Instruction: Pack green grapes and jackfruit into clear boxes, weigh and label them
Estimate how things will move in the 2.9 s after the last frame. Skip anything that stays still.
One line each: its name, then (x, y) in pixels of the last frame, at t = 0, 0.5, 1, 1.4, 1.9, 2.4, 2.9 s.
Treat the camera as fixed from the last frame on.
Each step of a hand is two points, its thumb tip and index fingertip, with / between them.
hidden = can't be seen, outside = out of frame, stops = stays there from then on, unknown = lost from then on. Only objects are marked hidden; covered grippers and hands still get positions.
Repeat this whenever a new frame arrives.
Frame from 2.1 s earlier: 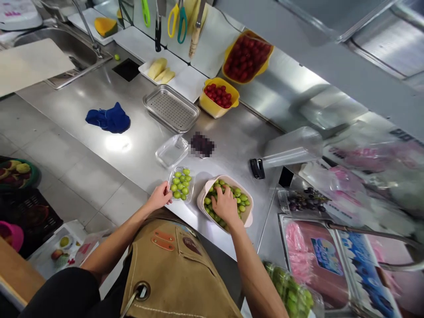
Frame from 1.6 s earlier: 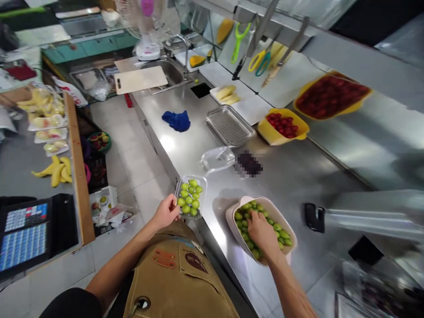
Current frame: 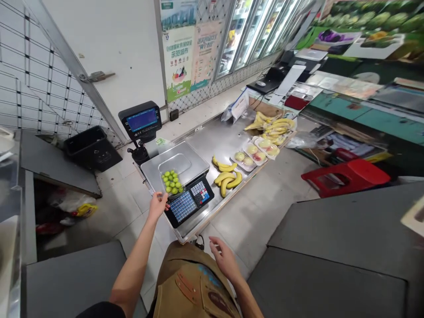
clear plastic grape box: (172, 182) (173, 182) (173, 182) (173, 182) (171, 182) (225, 300) outside
left hand: (170, 192)/(163, 195) (166, 204)/(159, 206) (168, 203)/(162, 206) (169, 204)/(164, 206) (173, 193)/(178, 197) unknown
right hand: (209, 243)/(207, 241) (205, 220)/(203, 218) (204, 221)/(202, 218) (203, 227)/(202, 225) (220, 265)/(218, 264) unknown

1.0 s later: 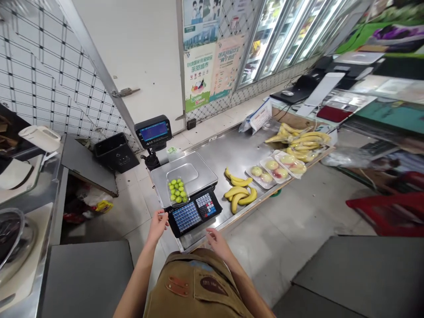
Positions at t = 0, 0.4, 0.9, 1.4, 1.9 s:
clear plastic grape box: (178, 190) (178, 190) (176, 190) outside hidden
left hand: (170, 210)/(165, 212) (172, 211)/(168, 213) (177, 202)/(182, 206) unknown
right hand: (206, 235)/(205, 232) (205, 241)/(204, 239) (219, 288)/(218, 287) unknown

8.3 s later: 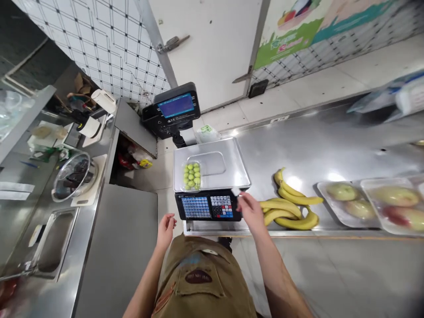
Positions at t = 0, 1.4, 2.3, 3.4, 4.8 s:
clear plastic grape box: (191, 175) outside outside outside outside
white price label: (235, 192) outside outside stops
left hand: (173, 215)/(174, 215) outside unknown
right hand: (237, 195)/(235, 194) outside outside outside outside

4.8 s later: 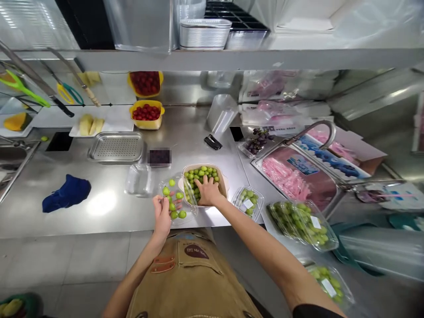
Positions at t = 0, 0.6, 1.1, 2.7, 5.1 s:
clear plastic grape box: (176, 198) (173, 201) hidden (194, 212) outside
handful of green grapes: hidden (200, 183) (182, 180) (192, 197) hidden
right hand: (199, 204)/(195, 180) (204, 196)/(198, 188) (175, 184)/(178, 180) (195, 199)/(194, 192) outside

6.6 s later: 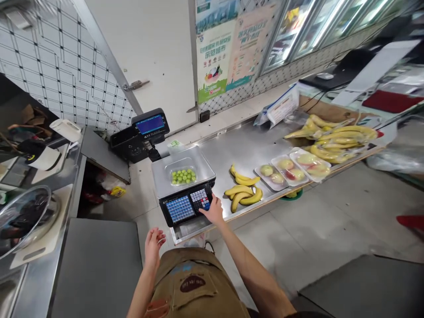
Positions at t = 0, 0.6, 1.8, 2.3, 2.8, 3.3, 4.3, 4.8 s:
clear plastic grape box: (182, 174) (182, 174) (182, 174) (182, 174) (184, 176) (206, 210) hidden hidden
white price label: hidden hidden (213, 190) (187, 173) (187, 173) (214, 217) hidden hidden
left hand: (160, 227)/(158, 231) (168, 223)/(165, 227) (163, 229)/(162, 232) (162, 227)/(164, 231) (155, 228)/(158, 232) (188, 226)/(188, 216) unknown
right hand: (202, 207)/(211, 194) (211, 205)/(212, 197) (210, 187)/(210, 187) (188, 175)/(190, 178) (183, 167)/(189, 167) (221, 220)/(229, 226) unknown

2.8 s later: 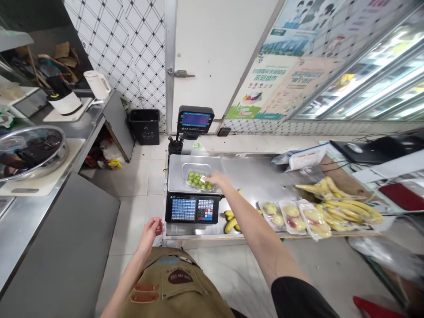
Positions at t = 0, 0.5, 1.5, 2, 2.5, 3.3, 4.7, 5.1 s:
clear plastic grape box: (199, 179) (218, 223) hidden hidden hidden hidden hidden hidden
white price label: (203, 178) (225, 233) hidden hidden hidden hidden hidden hidden
left hand: (162, 218)/(160, 221) (198, 231)/(195, 220) outside unknown
right hand: (202, 171)/(208, 173) (237, 240)/(239, 248) unknown

